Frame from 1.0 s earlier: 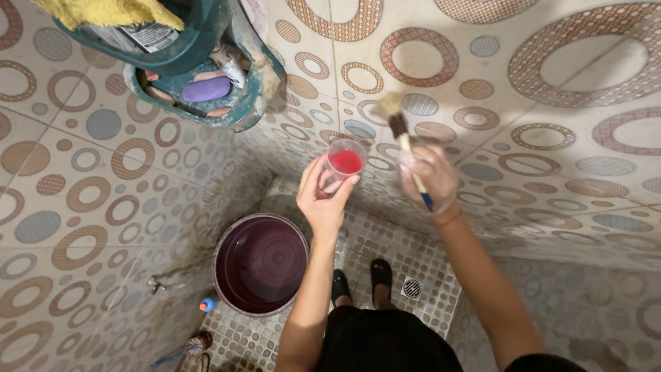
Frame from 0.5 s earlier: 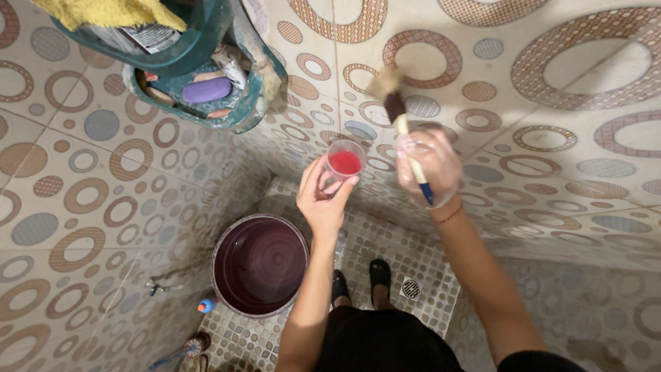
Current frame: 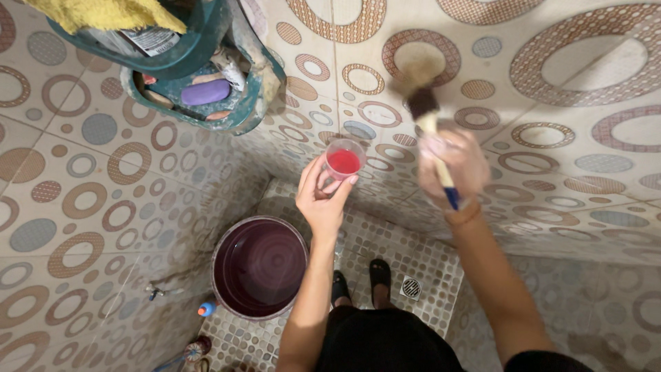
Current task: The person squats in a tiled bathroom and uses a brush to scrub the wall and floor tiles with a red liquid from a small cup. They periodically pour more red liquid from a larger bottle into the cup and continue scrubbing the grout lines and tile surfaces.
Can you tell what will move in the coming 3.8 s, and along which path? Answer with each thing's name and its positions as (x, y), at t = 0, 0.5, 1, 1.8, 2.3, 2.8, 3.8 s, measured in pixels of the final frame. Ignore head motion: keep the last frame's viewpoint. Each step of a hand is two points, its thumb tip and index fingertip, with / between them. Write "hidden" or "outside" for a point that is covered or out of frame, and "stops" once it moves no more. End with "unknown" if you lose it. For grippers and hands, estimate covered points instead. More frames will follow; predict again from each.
small clear plastic cup: (343, 160) (344, 160) (343, 163) (345, 168) (355, 168) (360, 166) (363, 165)
paintbrush with blue-tipped cream handle: (430, 128) (429, 153) (399, 122) (389, 136) (419, 131) (477, 150) (426, 162)
left hand: (353, 178)/(326, 152) (353, 178)/(327, 153) (352, 180)/(327, 156) (352, 186)/(330, 157) (362, 186)/(340, 158) (365, 184)/(343, 157) (370, 182)/(348, 157)
right hand: (423, 140)/(432, 141) (425, 161)/(430, 166) (396, 136)/(403, 135) (384, 147)/(387, 143) (415, 142)/(422, 142) (474, 158)/(477, 164) (421, 171)/(426, 169)

